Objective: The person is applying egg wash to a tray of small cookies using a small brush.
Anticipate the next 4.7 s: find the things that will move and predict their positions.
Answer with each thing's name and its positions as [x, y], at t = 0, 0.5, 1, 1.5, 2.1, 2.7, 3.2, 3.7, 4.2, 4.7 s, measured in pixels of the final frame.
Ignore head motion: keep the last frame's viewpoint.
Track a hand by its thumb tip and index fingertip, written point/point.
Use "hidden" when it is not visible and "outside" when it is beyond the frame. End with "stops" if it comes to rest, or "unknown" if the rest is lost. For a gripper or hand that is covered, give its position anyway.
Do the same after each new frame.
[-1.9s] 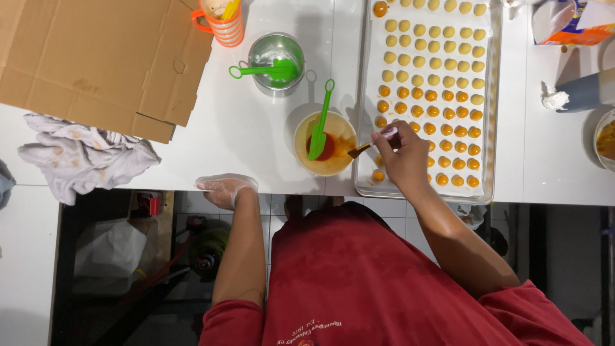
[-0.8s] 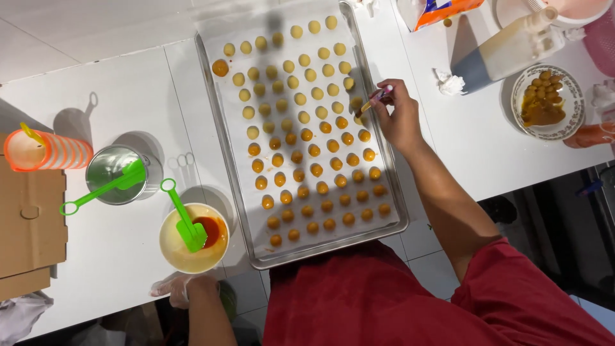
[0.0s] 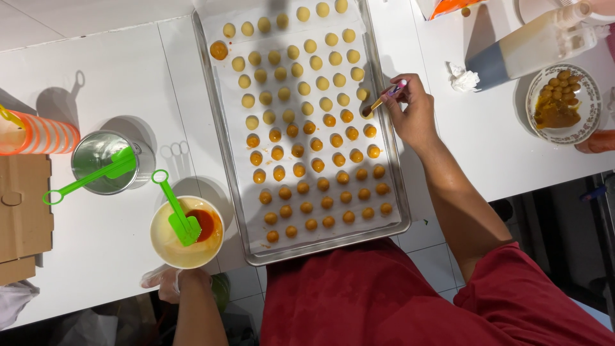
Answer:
small brush with pink handle: [384, 97] [398, 104] [399, 118] [388, 130] [394, 131] [377, 117] [383, 123] [396, 121] [407, 119] [398, 123]
left hand: [143, 288]/[172, 277] [197, 284]/[156, 269] [142, 287]/[176, 274] [165, 266]/[187, 282] [142, 283]/[179, 273] [197, 286]/[151, 275] [177, 283]/[158, 277] [148, 280]/[176, 278] [161, 284]/[169, 273] [168, 273]/[177, 283]
right hand: [384, 95]/[391, 84] [400, 102]/[413, 99] [400, 118]/[414, 120] [385, 137]/[398, 140] [390, 134]/[399, 134] [379, 122]/[377, 119] [387, 129]/[385, 127] [398, 126]/[402, 121] [410, 123]/[418, 118] [401, 122]/[409, 130]

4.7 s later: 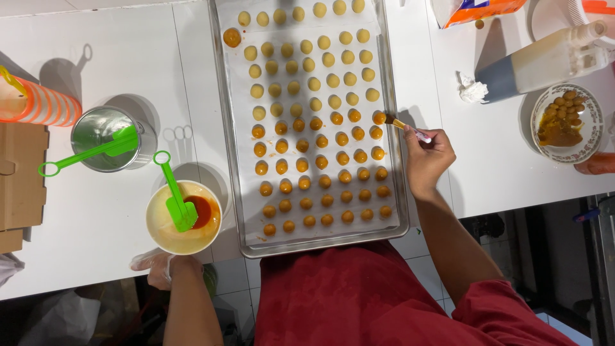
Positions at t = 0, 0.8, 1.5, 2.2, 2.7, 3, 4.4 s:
small brush with pink handle: [406, 128] [396, 119] [377, 103] [377, 92] [374, 109] [382, 113] [219, 212]
left hand: [158, 260]/[167, 271] [136, 266]/[172, 260] [187, 276]/[143, 260] [150, 263]/[177, 265] [143, 255]/[171, 262] [148, 249]/[170, 262] [79, 277]/[126, 270]
right hand: [409, 127]/[416, 135] [397, 120]/[405, 120] [378, 104]/[372, 88] [379, 92]/[379, 73] [381, 97]/[380, 80] [393, 100]/[395, 86] [221, 213]/[216, 211]

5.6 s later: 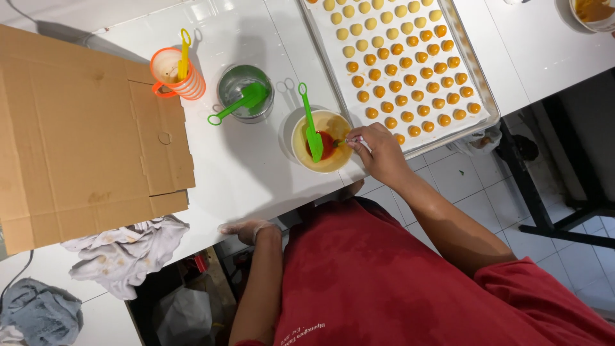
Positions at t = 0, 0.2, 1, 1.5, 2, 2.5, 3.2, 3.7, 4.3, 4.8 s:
small brush with pink handle: [349, 140] [350, 145] [354, 144] [368, 29] [358, 37] [363, 41] [369, 53] [354, 36] [354, 50] [363, 58]
left hand: [225, 233]/[246, 227] [227, 233]/[247, 226] [223, 239]/[241, 240] [227, 255]/[243, 252] [219, 245]/[236, 245] [248, 243]/[224, 244] [251, 243]/[223, 242] [233, 246]/[225, 248] [241, 247]/[226, 247] [245, 249]/[222, 246]
right hand: [347, 143]/[346, 139] [346, 146]/[347, 143] [350, 141]/[350, 140] [371, 24]/[373, 22] [360, 33]/[361, 29] [365, 40]/[367, 35] [372, 57]/[375, 51] [355, 36]/[355, 33] [358, 57]/[355, 49] [372, 66]/[371, 59]

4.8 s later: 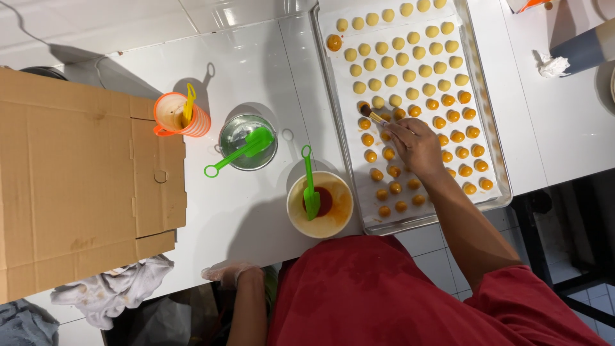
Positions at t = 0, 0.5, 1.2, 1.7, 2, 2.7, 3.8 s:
small brush with pink handle: [381, 121] [393, 115] [378, 125] [383, 118] [369, 108] [388, 119] [374, 177]
left hand: [234, 280]/[212, 272] [235, 277]/[208, 272] [236, 272]/[209, 269] [236, 273]/[209, 270] [242, 275]/[213, 269] [242, 275]/[211, 268] [205, 273]/[230, 273]
right hand: [389, 131]/[388, 125] [402, 124]/[403, 116] [379, 136]/[383, 129] [385, 126]/[387, 118] [374, 115]/[371, 108] [394, 126]/[390, 120] [382, 180]/[383, 172]

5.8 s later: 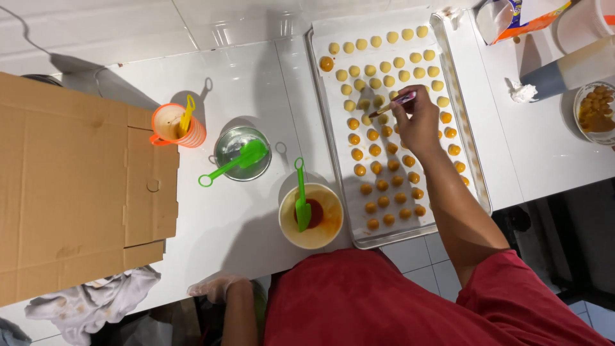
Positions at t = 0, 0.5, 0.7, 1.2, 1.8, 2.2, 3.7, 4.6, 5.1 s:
small brush with pink handle: [392, 105] [373, 103] [374, 108] [381, 120] [389, 123] [373, 122] [383, 123] [366, 137] [392, 123]
left hand: [223, 287]/[194, 286] [235, 305]/[195, 292] [232, 302]/[195, 292] [227, 299]/[198, 293] [218, 297]/[192, 291] [221, 295]/[190, 289] [217, 294]/[187, 290] [220, 291]/[191, 289] [225, 294]/[197, 290]
right hand: [393, 103]/[401, 95] [373, 101]/[376, 97] [374, 107]/[378, 102] [381, 122]/[384, 118] [390, 125]/[394, 122] [371, 123]/[371, 118] [382, 126]/[387, 124] [357, 141]/[368, 142] [389, 127]/[399, 128]

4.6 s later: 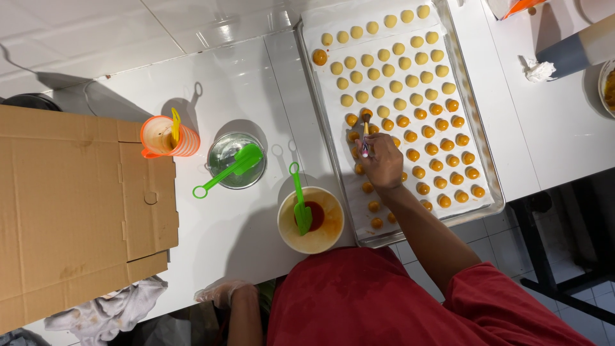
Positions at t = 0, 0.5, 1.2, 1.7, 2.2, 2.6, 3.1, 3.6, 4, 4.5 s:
small brush with pink handle: [366, 136] [391, 124] [343, 222] [339, 235] [340, 241] [411, 171] [410, 97] [395, 105] [404, 108] [409, 121]
left hand: [233, 292]/[204, 292] [237, 296]/[210, 293] [205, 300]/[225, 293] [214, 286]/[226, 276] [212, 299]/[222, 286] [221, 281]/[218, 293] [245, 300]/[209, 295] stops
right hand: [357, 141]/[368, 142] [388, 128]/[398, 129] [342, 233]/[340, 230] [341, 237]/[339, 237] [344, 246]/[342, 247] [413, 171]/[421, 169] [411, 95]/[420, 86] [396, 103]/[398, 96] [406, 107]/[412, 102] [411, 123]/[420, 122]

